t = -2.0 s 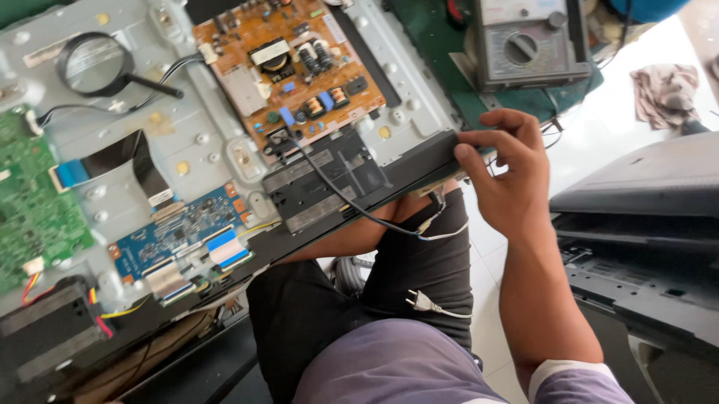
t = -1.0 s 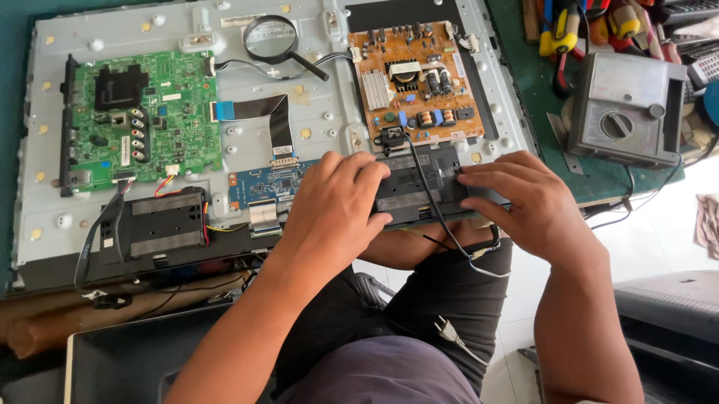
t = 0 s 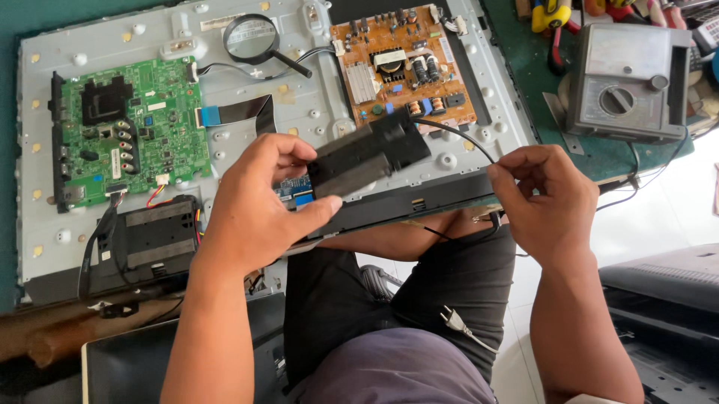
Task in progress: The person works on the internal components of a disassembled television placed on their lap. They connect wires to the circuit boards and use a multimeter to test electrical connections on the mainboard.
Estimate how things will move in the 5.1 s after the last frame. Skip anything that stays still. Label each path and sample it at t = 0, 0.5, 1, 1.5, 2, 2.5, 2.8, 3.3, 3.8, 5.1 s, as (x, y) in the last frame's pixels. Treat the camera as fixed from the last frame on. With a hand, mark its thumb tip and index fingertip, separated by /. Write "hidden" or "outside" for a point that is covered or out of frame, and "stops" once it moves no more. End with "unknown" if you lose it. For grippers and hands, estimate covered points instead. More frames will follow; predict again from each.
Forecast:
black rectangular TV speaker: (368, 155) (320, 106) (323, 109) (318, 116) stops
spliced black and white power cord with plug: (494, 164) (476, 192) (467, 209) (496, 196) (486, 202) (470, 220) stops
left hand: (333, 208)/(313, 163) (328, 163)/(286, 156) (350, 165)/(295, 146) (289, 242)/(289, 241) (302, 254)/(300, 242) (307, 254)/(309, 254) (314, 259)/(314, 255) (303, 249)/(302, 255) (300, 254)/(302, 254) (334, 241)/(320, 223)
right hand: (497, 174)/(510, 172) (478, 201)/(488, 198) (469, 218)/(483, 213) (496, 204)/(511, 203) (500, 208)/(504, 210) (404, 222)/(406, 219) (347, 223)/(330, 215) (315, 220)/(324, 219) (329, 218)/(334, 210) (474, 138)/(482, 129)

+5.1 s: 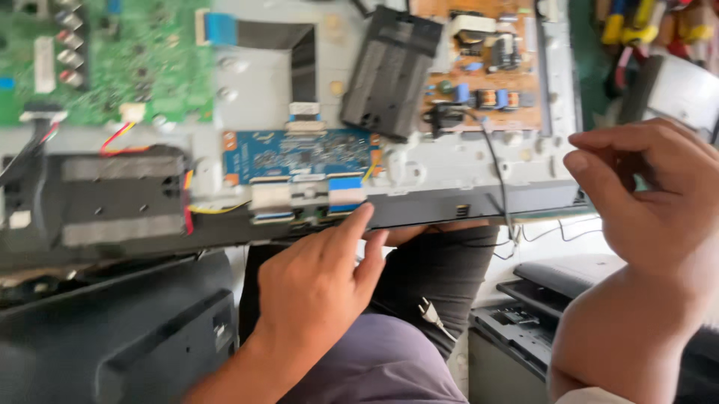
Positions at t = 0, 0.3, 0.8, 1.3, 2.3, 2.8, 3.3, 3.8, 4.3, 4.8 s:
long black flexible cover strip: (477, 203) (477, 203) (477, 203) (472, 215) (463, 218) (473, 214) (471, 225) (474, 221) (480, 217) (479, 216)
left hand: (380, 239)/(369, 215) (399, 223)/(397, 208) (446, 285)/(449, 277) (383, 282)/(382, 277) unknown
right hand: (569, 155)/(581, 147) (604, 196)/(601, 190) (582, 203)/(576, 202) (581, 199)/(574, 203) (563, 202)/(566, 200) (575, 203)/(582, 201) (574, 211)/(579, 210) (578, 207)/(585, 211) (582, 206)/(588, 209) (575, 204)/(573, 196)

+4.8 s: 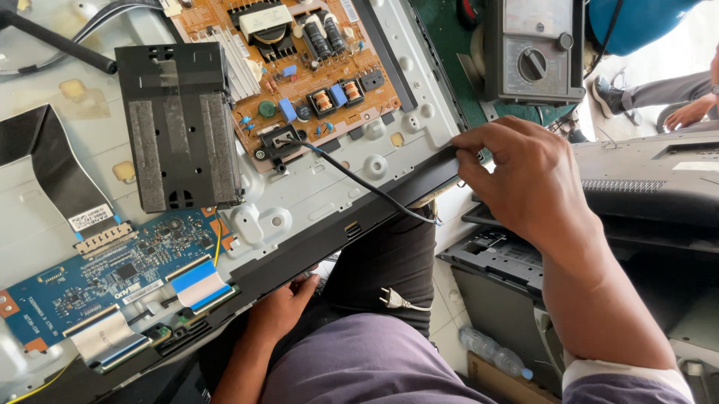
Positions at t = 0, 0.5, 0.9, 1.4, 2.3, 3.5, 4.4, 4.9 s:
long black flexible cover strip: (376, 206) (376, 202) (391, 197) (343, 205) (371, 199) (376, 201) (372, 205) (368, 205)
left hand: (317, 286)/(315, 281) (315, 286)/(317, 274) (313, 278)/(314, 268) (297, 290)/(296, 279) (323, 284)/(323, 274) stops
right hand: (463, 157)/(458, 150) (458, 151)/(461, 152) (477, 155)/(474, 158) (431, 160)/(428, 166) (466, 153)/(450, 131) (467, 171)/(465, 177) (443, 176)/(434, 143) (430, 174)/(432, 168)

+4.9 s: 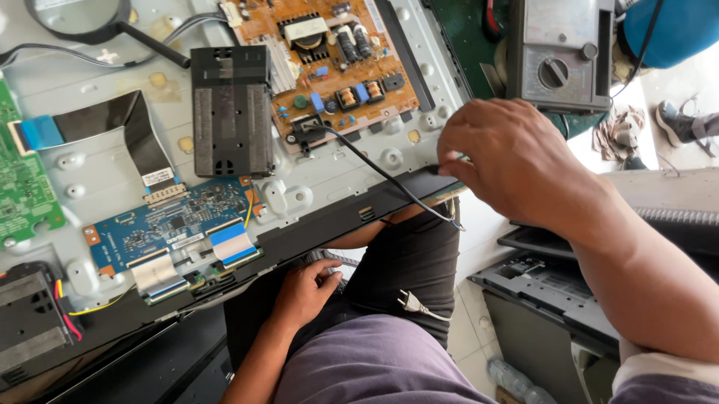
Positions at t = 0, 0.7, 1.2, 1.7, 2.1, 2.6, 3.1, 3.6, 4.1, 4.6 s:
spliced black and white power cord with plug: (436, 214) (436, 214) (436, 214) (436, 214) (436, 214) (436, 214) (436, 214) (430, 331) (325, 342) (290, 307)
long black flexible cover strip: (382, 198) (381, 195) (384, 195) (395, 195) (389, 201) (395, 190) (385, 186) stops
left hand: (340, 282)/(342, 270) (341, 284)/(344, 273) (336, 279)/(329, 277) (356, 256)/(350, 228) (363, 254)/(361, 245) (353, 270)/(343, 259) (355, 282)/(358, 272) (418, 350)/(432, 316) (333, 330)/(348, 311) (265, 347)/(292, 294)
right hand: (440, 171)/(443, 166) (451, 186)/(453, 181) (473, 183)/(478, 195) (476, 193)/(493, 211) (475, 197)/(493, 211) (488, 192)/(495, 195) (503, 212)/(502, 204) (426, 358)/(421, 347) unknown

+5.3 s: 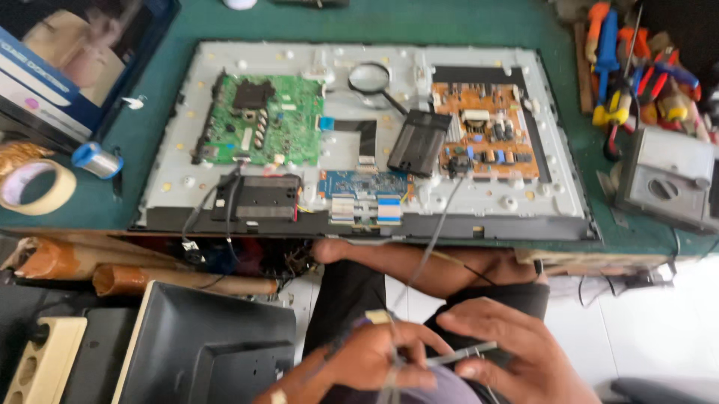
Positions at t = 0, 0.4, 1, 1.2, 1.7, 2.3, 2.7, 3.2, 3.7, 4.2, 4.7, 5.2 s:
spliced black and white power cord with plug: (388, 325) (362, 273) (508, 276) stops
long black flexible cover strip: (500, 228) (500, 228) (496, 220) (496, 222) (493, 221) (512, 215) (513, 218) (511, 219) (512, 221) (510, 221) (519, 227) (516, 224)
left hand: (431, 381)/(440, 358) (335, 314)/(348, 290) (284, 308)/(286, 300) (267, 292)/(263, 289) (473, 289)/(480, 283) (493, 203)/(494, 205) (494, 206)/(492, 217) (542, 238)/(499, 214) (499, 205)/(497, 214) (526, 223)/(499, 216) (524, 233)/(497, 208) (502, 202)/(501, 212)
right hand: (465, 374)/(447, 331) (572, 271)/(577, 255) (552, 223)/(552, 214) (548, 223)/(550, 213) (538, 222)/(542, 212) (531, 220)/(531, 211) (527, 218)/(533, 215) (524, 219)/(532, 215) (520, 215)/(527, 213) (522, 215)/(528, 213) (527, 215)/(529, 213) (539, 213)/(532, 207)

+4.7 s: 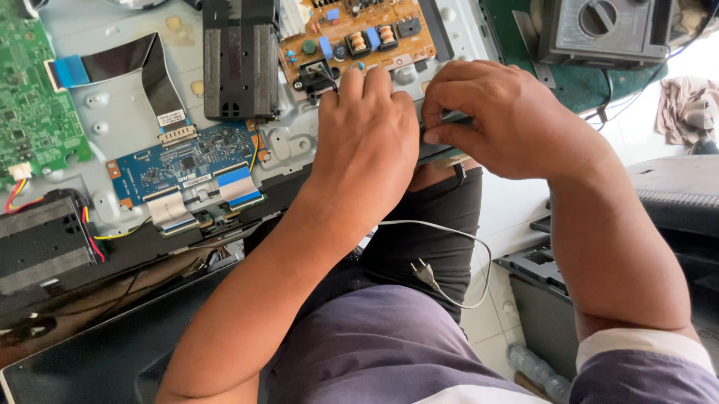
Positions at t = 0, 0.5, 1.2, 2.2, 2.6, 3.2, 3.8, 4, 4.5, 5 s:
long black flexible cover strip: (427, 148) (425, 146) (394, 150) (403, 150) (410, 154) (395, 154) (365, 161) stops
left hand: (435, 153)/(393, 132) (395, 126)/(399, 139) (362, 123)/(386, 104) (384, 124)/(374, 150) (387, 125)/(383, 138) (368, 134)/(365, 154) (336, 160)/(336, 159) (350, 148)/(336, 155) (338, 151)/(347, 134) (343, 157)/(345, 150)
right hand: (430, 135)/(431, 132) (444, 130)/(434, 122) (419, 145)/(421, 136) (409, 147)/(416, 136) (410, 151)/(418, 136) (408, 161)/(407, 144) (383, 163)/(396, 141) (388, 162)/(395, 144) (382, 155)/(398, 142) (386, 164)/(388, 148)

